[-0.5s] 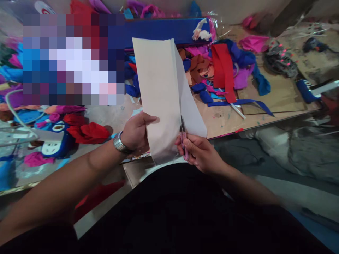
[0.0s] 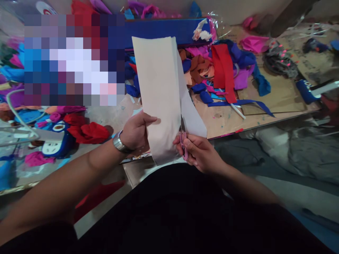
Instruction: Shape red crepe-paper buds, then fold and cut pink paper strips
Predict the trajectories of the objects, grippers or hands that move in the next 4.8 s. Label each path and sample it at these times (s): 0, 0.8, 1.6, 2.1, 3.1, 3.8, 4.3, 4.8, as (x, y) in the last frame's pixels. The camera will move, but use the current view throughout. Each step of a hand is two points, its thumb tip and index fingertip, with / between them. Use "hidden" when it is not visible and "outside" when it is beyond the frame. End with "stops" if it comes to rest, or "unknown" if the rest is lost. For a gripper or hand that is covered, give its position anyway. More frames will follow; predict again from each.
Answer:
pale pink folded crepe paper: (160, 97) (159, 94) (163, 99) (166, 103) (161, 103) (163, 103) (164, 105) (168, 105)
left hand: (157, 119)/(167, 113) (156, 116)/(166, 103) (160, 118)/(169, 109) (162, 123)/(170, 115) (154, 119)/(162, 107) (158, 121)/(160, 114) (156, 122)/(163, 118) (160, 119)/(168, 115)

